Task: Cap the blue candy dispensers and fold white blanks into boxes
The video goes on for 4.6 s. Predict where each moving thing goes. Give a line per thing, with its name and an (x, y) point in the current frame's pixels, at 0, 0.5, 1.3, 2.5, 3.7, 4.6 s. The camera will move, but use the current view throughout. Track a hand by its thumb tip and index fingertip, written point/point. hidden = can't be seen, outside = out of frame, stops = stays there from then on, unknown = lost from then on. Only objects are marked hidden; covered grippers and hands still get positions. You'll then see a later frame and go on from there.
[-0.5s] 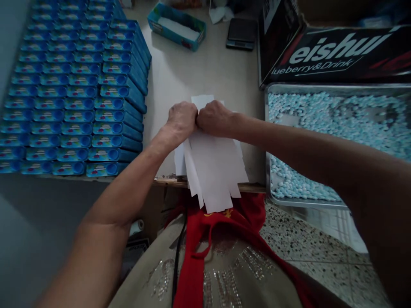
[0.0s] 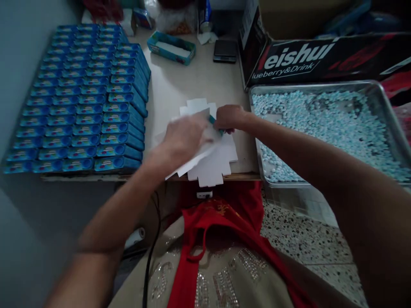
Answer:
white and teal cardboard box blank: (193, 142) (196, 139) (193, 142) (208, 138) (205, 135) (199, 134)
left hand: (209, 144)/(206, 134) (199, 147)/(194, 155) (204, 155)/(193, 152) (190, 141)/(195, 149) (185, 120)/(199, 117) (195, 139)/(189, 143)
right hand: (216, 129)/(220, 133) (220, 133)/(231, 142) (208, 150)/(211, 148) (236, 122)/(215, 123) (211, 145)/(201, 145) (206, 141)/(206, 143)

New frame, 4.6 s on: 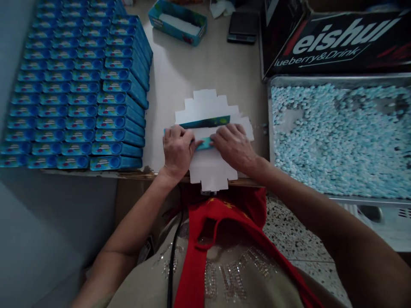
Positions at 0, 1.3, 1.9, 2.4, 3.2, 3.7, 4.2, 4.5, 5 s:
white and teal cardboard box blank: (204, 134) (211, 146) (219, 147) (218, 147) (227, 147) (224, 151) (229, 153) (227, 157) (226, 176)
left hand: (200, 140)/(192, 143) (210, 139)/(207, 128) (201, 132)/(203, 119) (200, 129)/(203, 112) (204, 124)/(203, 115) (203, 123)/(204, 116) (207, 124)/(210, 118) (212, 125)/(215, 118) (206, 151)/(210, 142)
right hand: (212, 143)/(212, 144) (220, 154)/(213, 156) (234, 145)/(230, 148) (233, 130)/(236, 117) (230, 131)/(225, 106) (224, 120)/(213, 109) (238, 123)/(231, 115) (234, 117)/(228, 120) (232, 141)/(225, 144)

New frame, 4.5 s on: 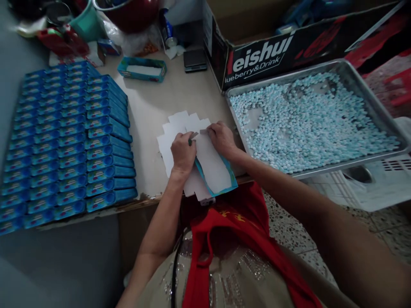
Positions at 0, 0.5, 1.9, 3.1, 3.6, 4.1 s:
white and teal cardboard box blank: (211, 164) (213, 184) (210, 179) hidden (152, 70) (152, 70)
white and teal cardboard box blank: (179, 126) (179, 126) (179, 126) (194, 159) (193, 157) (193, 164)
left hand: (193, 141)/(194, 134) (193, 164)/(195, 156) (191, 153)/(194, 153) (169, 132)/(159, 122) (171, 119)/(168, 117) (166, 146)/(166, 138)
right hand: (209, 129)/(206, 133) (212, 149)/(207, 154) (200, 150)/(201, 152) unknown

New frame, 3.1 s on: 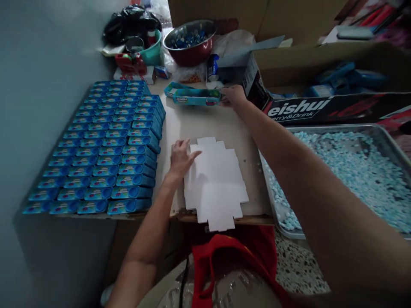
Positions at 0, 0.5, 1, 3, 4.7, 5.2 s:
white and teal cardboard box blank: (214, 182) (219, 177) (231, 195) (240, 205) (229, 197) (221, 194)
left hand: (197, 151)/(191, 140) (203, 141)/(202, 139) (197, 166)/(196, 157) unknown

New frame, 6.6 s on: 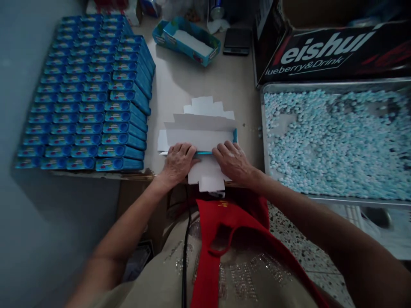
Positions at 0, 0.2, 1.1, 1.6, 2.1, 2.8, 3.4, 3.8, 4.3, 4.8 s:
white and teal cardboard box blank: (200, 139) (199, 140) (213, 145) (205, 133) (202, 130) (201, 135) (204, 143) (205, 153) (209, 158) (211, 159)
right hand: (218, 156)/(215, 156) (214, 154)/(215, 154) (238, 132)/(218, 134) (224, 140)/(216, 140) (220, 140)/(211, 135) (203, 146)/(205, 143) (218, 146)/(213, 152) (221, 150)/(219, 154) (211, 129)/(204, 127) (229, 129)/(229, 122)

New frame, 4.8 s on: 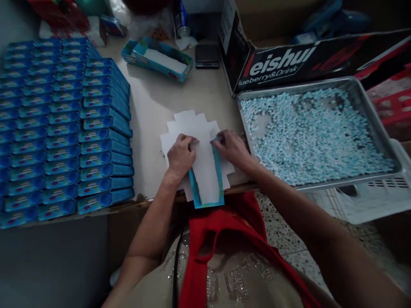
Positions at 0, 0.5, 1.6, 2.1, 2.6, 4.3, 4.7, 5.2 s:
white and teal cardboard box blank: (205, 171) (207, 176) (221, 183) (223, 177) (219, 178) (161, 49) (163, 44) (163, 44)
white and teal cardboard box blank: (183, 125) (183, 125) (183, 125) (183, 125) (183, 125) (195, 157) (196, 152) (208, 168)
left hand: (188, 149)/(196, 141) (191, 149)/(203, 139) (207, 154)/(197, 148) (207, 156)/(203, 152) (203, 155)/(199, 147) (184, 126)/(176, 112) (181, 118)/(177, 114) (167, 128)/(174, 121)
right hand: (217, 140)/(216, 133) (210, 146)/(206, 144) (217, 148)/(212, 144) (216, 153)/(214, 142) (215, 150)/(210, 151) (187, 48)/(190, 53) (199, 121)/(199, 104) (213, 128)/(212, 124)

